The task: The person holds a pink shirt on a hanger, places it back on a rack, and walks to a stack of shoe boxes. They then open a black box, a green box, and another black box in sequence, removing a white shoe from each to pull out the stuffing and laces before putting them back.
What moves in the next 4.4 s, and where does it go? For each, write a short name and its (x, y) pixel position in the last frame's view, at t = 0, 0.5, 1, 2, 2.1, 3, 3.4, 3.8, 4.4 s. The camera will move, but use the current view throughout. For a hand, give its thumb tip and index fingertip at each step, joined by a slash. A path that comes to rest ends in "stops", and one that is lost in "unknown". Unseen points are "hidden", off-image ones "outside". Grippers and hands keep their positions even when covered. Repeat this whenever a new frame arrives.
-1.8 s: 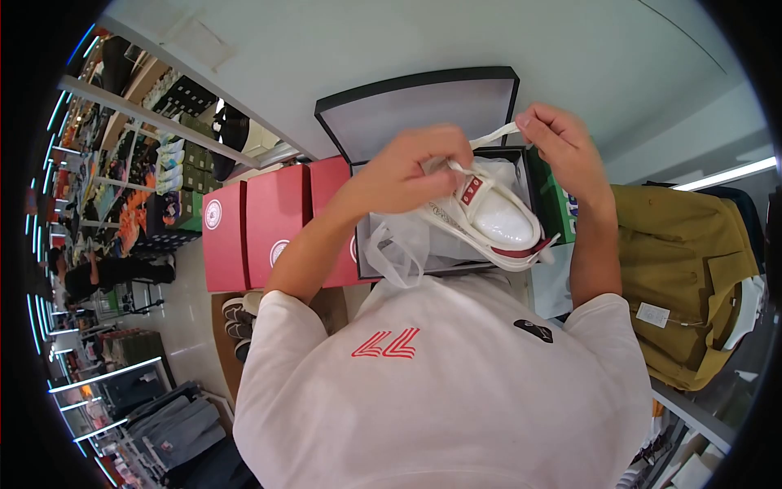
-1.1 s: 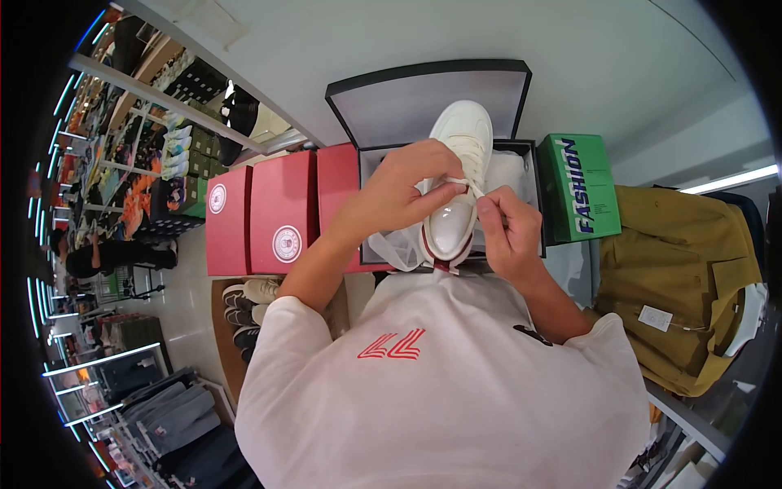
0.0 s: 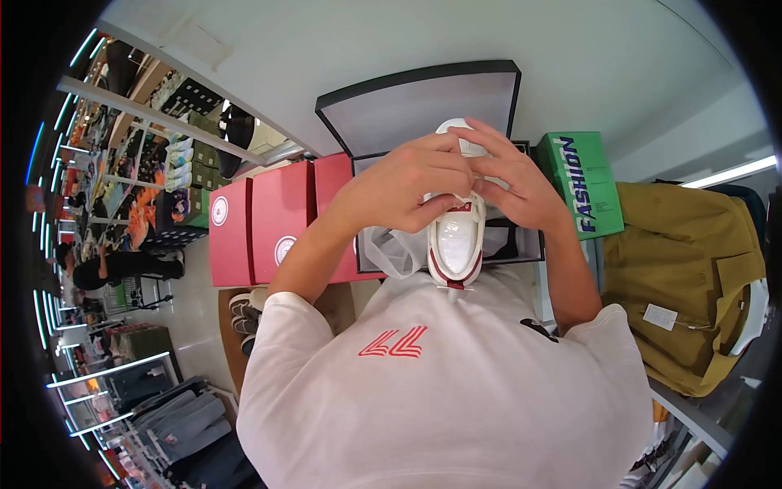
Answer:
white sneaker with red trim: (457, 205) (462, 197) (462, 196) (459, 197) (460, 195) (455, 197) (456, 200) (454, 211) (457, 222)
left hand: (445, 204)/(457, 199) (464, 186)/(456, 187) (466, 170)/(460, 181) (465, 183)/(460, 185) (463, 182)/(462, 183) (448, 171)/(456, 173) (450, 174)/(451, 184) (427, 172)/(418, 179) (430, 180)/(429, 196)
right hand: (476, 183)/(465, 171) (476, 176)/(490, 185) (468, 178)/(478, 191) (469, 194)/(463, 170) (468, 188)/(463, 167) (462, 183)/(464, 171) (457, 192)/(460, 174) (450, 203)/(448, 187) (443, 209)/(447, 194)

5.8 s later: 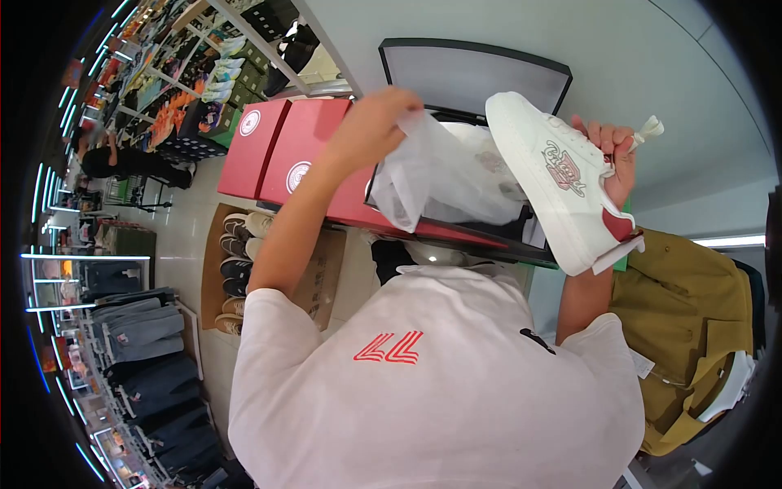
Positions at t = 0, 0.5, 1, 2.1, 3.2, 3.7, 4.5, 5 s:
white sneaker with red trim: (560, 181) (522, 166) (551, 170) (503, 339) (427, 222) (457, 194) (444, 152) (421, 150)
translucent white shoe bag: (422, 174) (395, 196) (419, 235) (425, 215) (362, 200) (428, 203) (442, 146) (423, 147)
left hand: (398, 133)/(418, 118) (373, 171)/(385, 154) (468, 182)/(478, 156) (401, 248)/(396, 242) (391, 283)/(375, 269) (402, 304)/(367, 266) (403, 239)/(395, 210) (396, 224)/(358, 183)
right hand: (631, 138)/(615, 146) (534, 163)/(537, 125) (582, 199)/(566, 152) (545, 393)/(543, 337) (422, 277)/(421, 234) (478, 219)/(459, 202) (450, 166)/(441, 149) (455, 191)/(482, 165)

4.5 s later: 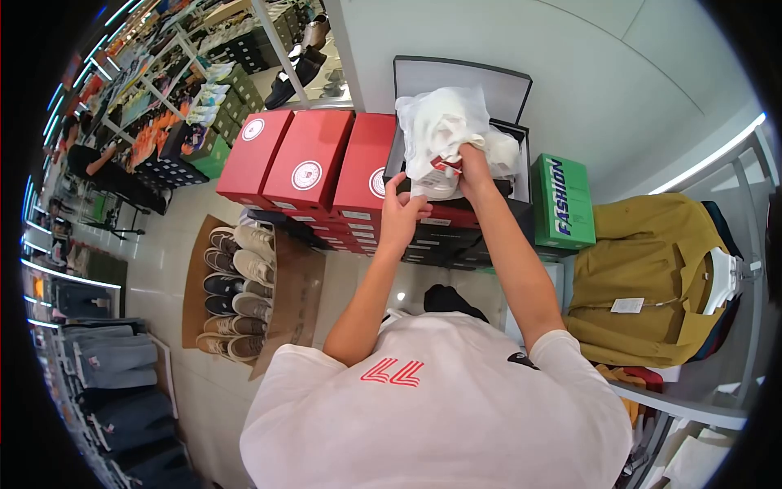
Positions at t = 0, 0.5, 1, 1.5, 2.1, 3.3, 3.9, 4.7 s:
white sneaker with red trim: (442, 141) (431, 132) (435, 125) (436, 133) stops
translucent white shoe bag: (442, 134) (434, 129) (436, 119) (437, 130) stops
navy shoe box with round logo: (520, 220) (520, 220) (520, 220) (520, 220) (510, 203) (507, 215) (521, 278) (585, 198)
left hand: (424, 194)/(411, 178) (419, 180)/(389, 147) (433, 169)/(416, 130) (432, 203)/(418, 188) (493, 237)/(479, 246) (486, 252)/(471, 253) (493, 327)/(474, 304) (566, 233)/(548, 221)
right hand: (456, 139)/(446, 131) (466, 148)/(484, 128) (466, 155)/(468, 159) (500, 219)/(501, 219) (526, 234)/(518, 246) (529, 255)/(523, 259) (540, 318)/(529, 303) (601, 243)/(602, 242)

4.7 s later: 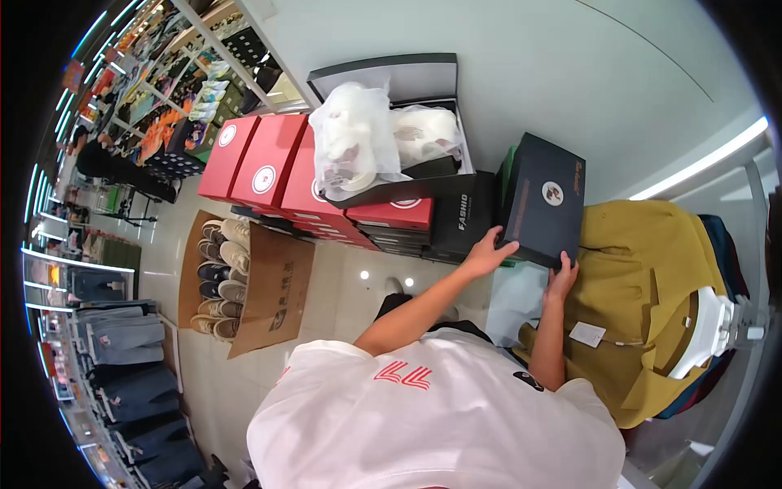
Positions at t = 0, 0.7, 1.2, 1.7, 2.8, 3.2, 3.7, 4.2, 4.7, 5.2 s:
white sneaker with red trim: (351, 138) (358, 124) (435, 130) (431, 115) (384, 164) (390, 163) hidden hidden hidden hidden
translucent white shoe bag: (352, 137) (354, 123) (433, 133) (445, 116) (384, 162) (388, 161) hidden hidden hidden hidden
black FASHION shoe box: (401, 144) (401, 144) (401, 144) (401, 144) (401, 144) (402, 145) (401, 150) (398, 160) (405, 192) (471, 321)
left hand: (512, 243)/(497, 227) (357, 164)/(344, 144) (307, 132)/(294, 107) (394, 156)/(377, 116) (341, 154)/(334, 147) (317, 77)/(312, 80) (320, 177)/(312, 163) (323, 176)/(324, 177) (316, 184)/(327, 176) (420, 318)/(419, 283)
right hand: (566, 255)/(571, 253) (363, 123)/(368, 124) (457, 125)/(454, 115) (439, 176)/(433, 127) (395, 135)/(406, 122) (462, 55)/(463, 69) (471, 151)/(477, 142) (464, 142)/(472, 131) (473, 203)/(483, 186) (509, 387)/(507, 367)

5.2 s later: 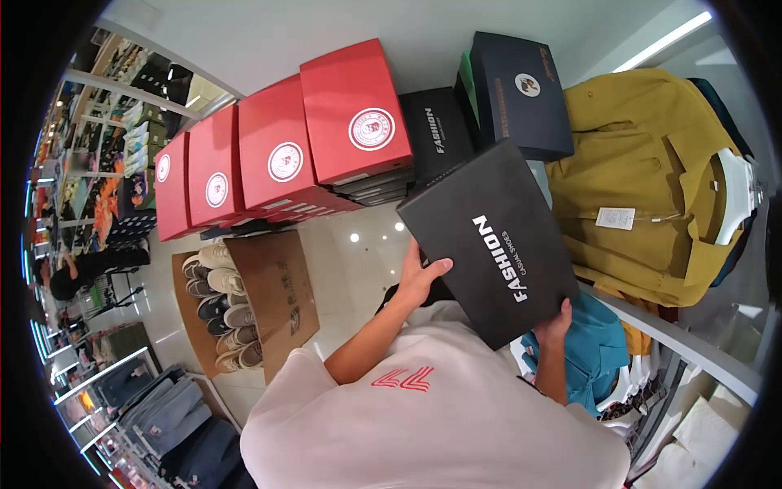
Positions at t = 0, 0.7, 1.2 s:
black FASHION shoe box: (491, 242) (470, 212) (444, 136)
left hand: (447, 260)/(427, 223) (440, 200)/(425, 193) (425, 204)/(425, 211)
right hand: (560, 298)/(548, 277) (511, 253)/(506, 244) (480, 175)/(480, 176)

